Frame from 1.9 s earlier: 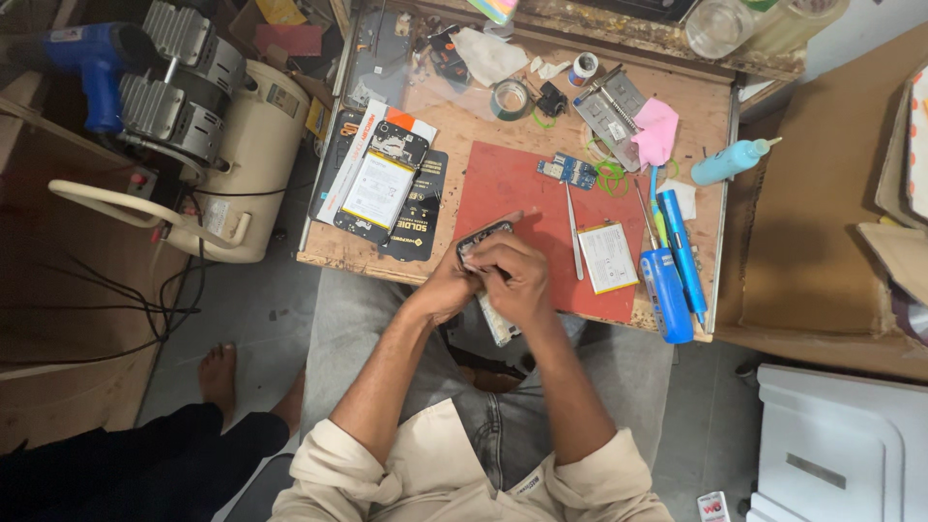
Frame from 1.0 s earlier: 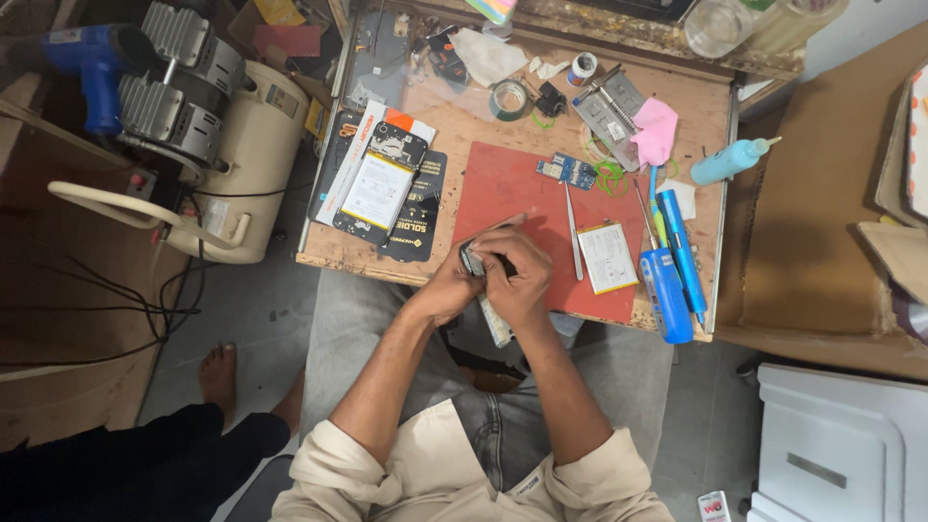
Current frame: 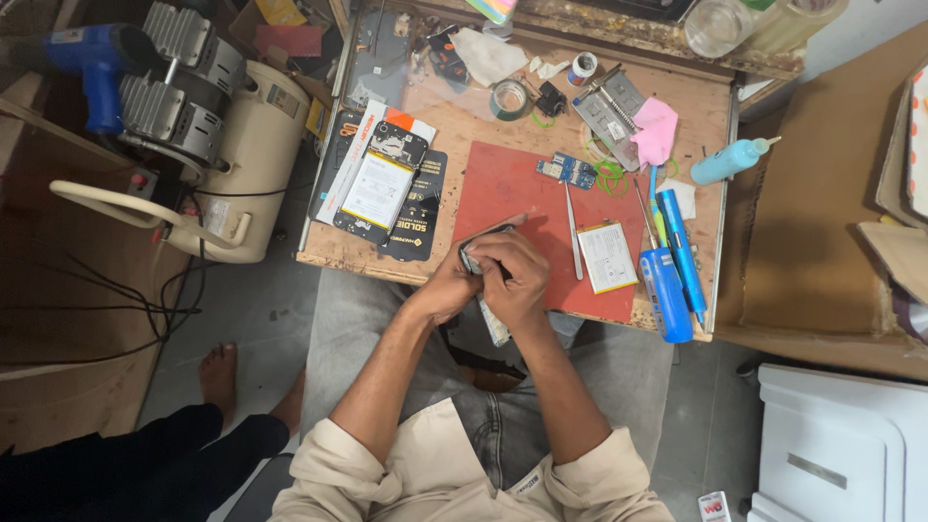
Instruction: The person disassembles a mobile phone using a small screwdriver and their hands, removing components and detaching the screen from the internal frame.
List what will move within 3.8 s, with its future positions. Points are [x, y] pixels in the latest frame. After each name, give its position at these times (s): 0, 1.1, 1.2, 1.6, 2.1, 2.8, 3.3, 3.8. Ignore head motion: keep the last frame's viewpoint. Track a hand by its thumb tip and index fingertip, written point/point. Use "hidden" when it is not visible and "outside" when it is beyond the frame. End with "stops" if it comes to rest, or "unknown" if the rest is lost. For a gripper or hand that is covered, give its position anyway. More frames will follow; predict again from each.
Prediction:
right hand: [476, 250]/[478, 248] [486, 248]/[494, 243] [484, 249]/[491, 246] [483, 252]/[491, 245] [482, 250]/[492, 249] [486, 245]/[496, 243] stops

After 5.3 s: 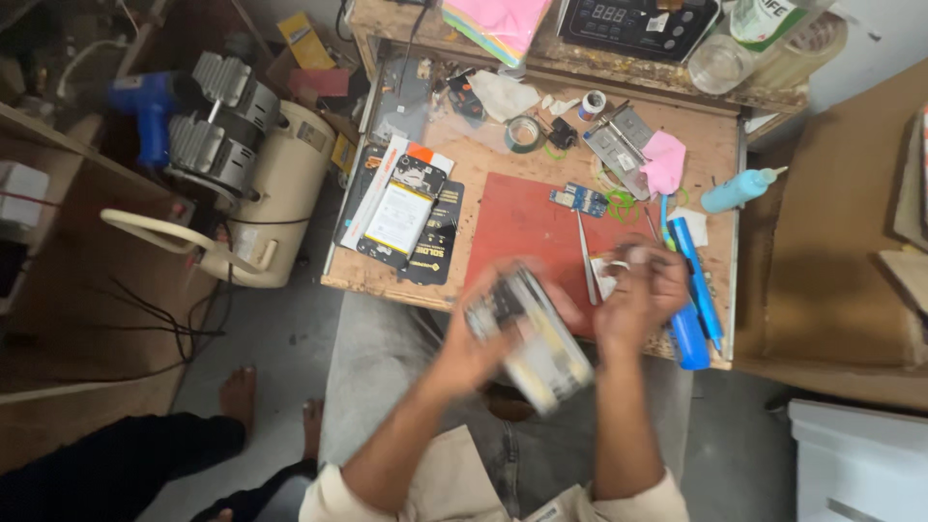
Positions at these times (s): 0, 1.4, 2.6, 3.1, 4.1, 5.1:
opened phone frame: [528, 339] [509, 293] [509, 295] [509, 295] [508, 296] [520, 300]
left hand: [532, 331]/[536, 272] [520, 284]/[527, 236] [514, 285]/[522, 246] [514, 286]/[522, 242] [512, 285]/[523, 237] [527, 292]/[532, 237]
right hand: [639, 249]/[644, 253] [523, 250]/[528, 239] [512, 249]/[516, 242] [509, 253]/[511, 249] [505, 259]/[508, 256] [570, 234]/[576, 230]

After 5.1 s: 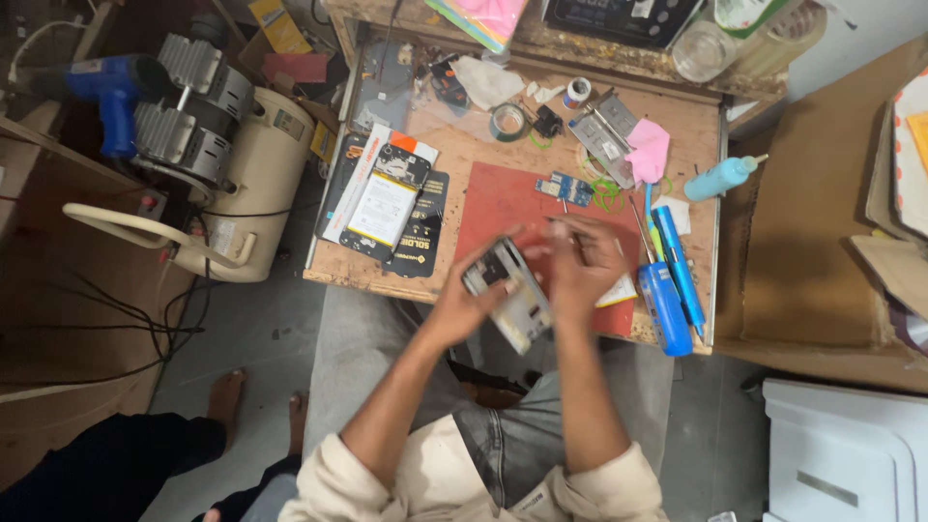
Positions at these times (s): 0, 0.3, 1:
opened phone frame: [509, 294] [547, 386] [503, 270]
left hand: [516, 286]/[520, 230] [558, 411]/[529, 328] [490, 275]/[489, 229]
right hand: [559, 226]/[565, 221] [699, 255]/[704, 250] [483, 231]/[488, 225]

